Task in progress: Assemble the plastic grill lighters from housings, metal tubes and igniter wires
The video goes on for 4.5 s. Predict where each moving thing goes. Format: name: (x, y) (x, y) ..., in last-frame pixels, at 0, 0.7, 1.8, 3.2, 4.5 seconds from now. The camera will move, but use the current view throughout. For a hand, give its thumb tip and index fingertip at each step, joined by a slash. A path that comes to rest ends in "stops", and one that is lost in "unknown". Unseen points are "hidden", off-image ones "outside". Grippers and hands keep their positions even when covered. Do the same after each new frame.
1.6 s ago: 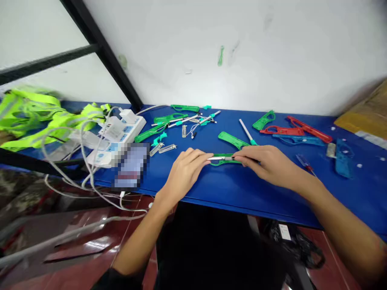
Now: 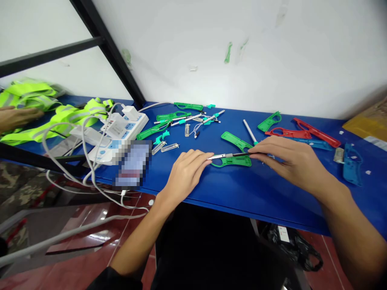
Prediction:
metal tube with teal tip and igniter wires: (216, 157) (218, 160) (218, 159) (220, 166) (223, 169)
left hand: (210, 163)/(215, 155) (212, 166)/(217, 159) (211, 164)/(215, 160) (216, 170)/(219, 163) (217, 173)/(221, 165)
right hand: (255, 158)/(246, 156) (258, 155)/(248, 156) (249, 161)/(243, 149) (238, 167)/(233, 166) (234, 171)/(231, 169)

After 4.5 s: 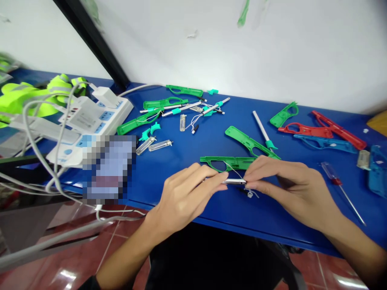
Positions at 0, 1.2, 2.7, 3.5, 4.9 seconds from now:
metal tube with teal tip and igniter wires: (231, 181) (220, 168) (232, 177) (217, 174) (224, 165)
left hand: (222, 185)/(228, 176) (215, 175)/(217, 167) (210, 180)/(234, 176) (217, 176)/(221, 169) (204, 175)/(223, 164)
right hand: (247, 186)/(244, 184) (246, 183)/(241, 184) (249, 164)/(238, 165) (239, 176)/(236, 180) (248, 173)/(237, 160)

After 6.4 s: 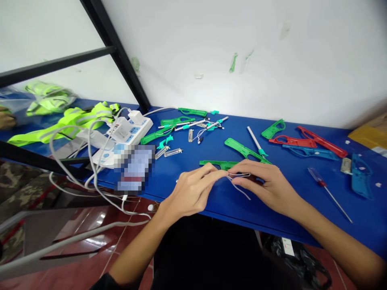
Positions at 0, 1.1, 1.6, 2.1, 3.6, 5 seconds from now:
green lighter housing half: (221, 164) (221, 164) (221, 164) (221, 164) (220, 157) (224, 162)
metal tube with teal tip and igniter wires: (227, 176) (217, 178) (218, 179) (218, 175) (202, 155) (213, 176)
left hand: (213, 179)/(228, 174) (216, 180)/(224, 161) (218, 181)/(227, 163) (219, 179)/(227, 168) (203, 161)/(211, 157) (221, 180)/(236, 173)
right hand: (232, 180)/(227, 176) (232, 180)/(225, 179) (232, 179)/(227, 182) (235, 173)/(228, 175) (227, 166)/(220, 155) (236, 177)/(232, 176)

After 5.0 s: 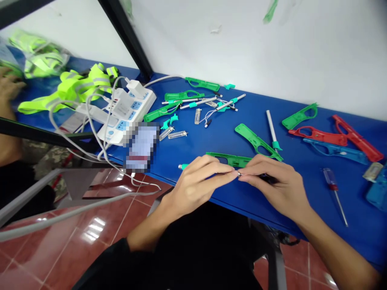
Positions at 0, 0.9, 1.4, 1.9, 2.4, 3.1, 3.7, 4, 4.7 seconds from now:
green lighter housing half: (231, 160) (214, 157) (213, 155) (227, 161) (232, 162) (230, 162) (230, 161) (231, 161) (238, 161)
metal tube with teal tip and igniter wires: (216, 172) (195, 152) (195, 153) (198, 155) (208, 159) (201, 161) (200, 158) (201, 156) (201, 154)
left hand: (224, 177)/(242, 175) (204, 155)/(211, 156) (207, 155)/(208, 156) (209, 156)/(209, 156) (213, 161)/(213, 161) (214, 162)/(214, 161) (213, 161)/(215, 159) (216, 163)/(216, 158) (203, 118)/(195, 120)
right hand: (241, 176)/(237, 176) (214, 155)/(211, 156) (220, 160)/(215, 153) (242, 161)/(239, 160) (242, 163)/(244, 163) (239, 162)/(238, 160) (241, 163)/(236, 161) (245, 165)/(234, 163) (246, 162)/(240, 159)

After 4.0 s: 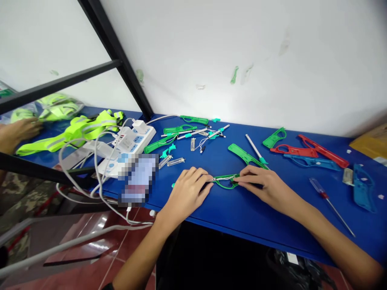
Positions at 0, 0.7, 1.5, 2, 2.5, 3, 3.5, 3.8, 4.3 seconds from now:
green lighter housing half: (227, 181) (233, 181) (232, 180) (231, 181) (230, 182) (230, 188) stops
metal tube with teal tip and igniter wires: (200, 180) (199, 178) (201, 179) (198, 179) (196, 181) (181, 185) (191, 184) (186, 186) (181, 185)
teal plastic trigger: hidden hidden hidden hidden (211, 151) (219, 203) (222, 202) (223, 190) (225, 191)
left hand: (214, 185)/(213, 181) (197, 146)/(190, 149) (213, 138)/(215, 135) (212, 140)/(212, 137) (211, 153)/(213, 149) (218, 192)/(222, 193) (221, 206)/(222, 195) (217, 192)/(224, 186) (223, 189)/(224, 189)
right hand: (241, 183)/(230, 183) (241, 181)/(235, 179) (240, 181)/(235, 180) (239, 182)/(236, 184) (239, 184)/(238, 186) (238, 190)/(236, 191) stops

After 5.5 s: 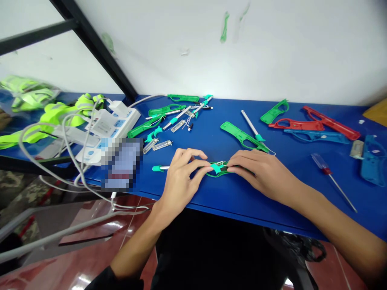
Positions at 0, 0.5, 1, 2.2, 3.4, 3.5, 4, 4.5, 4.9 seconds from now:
metal tube with teal tip and igniter wires: (167, 168) (169, 168) (168, 168) (167, 176) (166, 179) stops
right hand: (231, 168)/(227, 170) (230, 170)/(229, 171) (230, 170)/(230, 171) (230, 169)/(228, 169) (231, 166)/(227, 170) (231, 166)/(227, 168) (230, 166)/(227, 169) (229, 170)/(212, 168) (228, 172)/(214, 168)

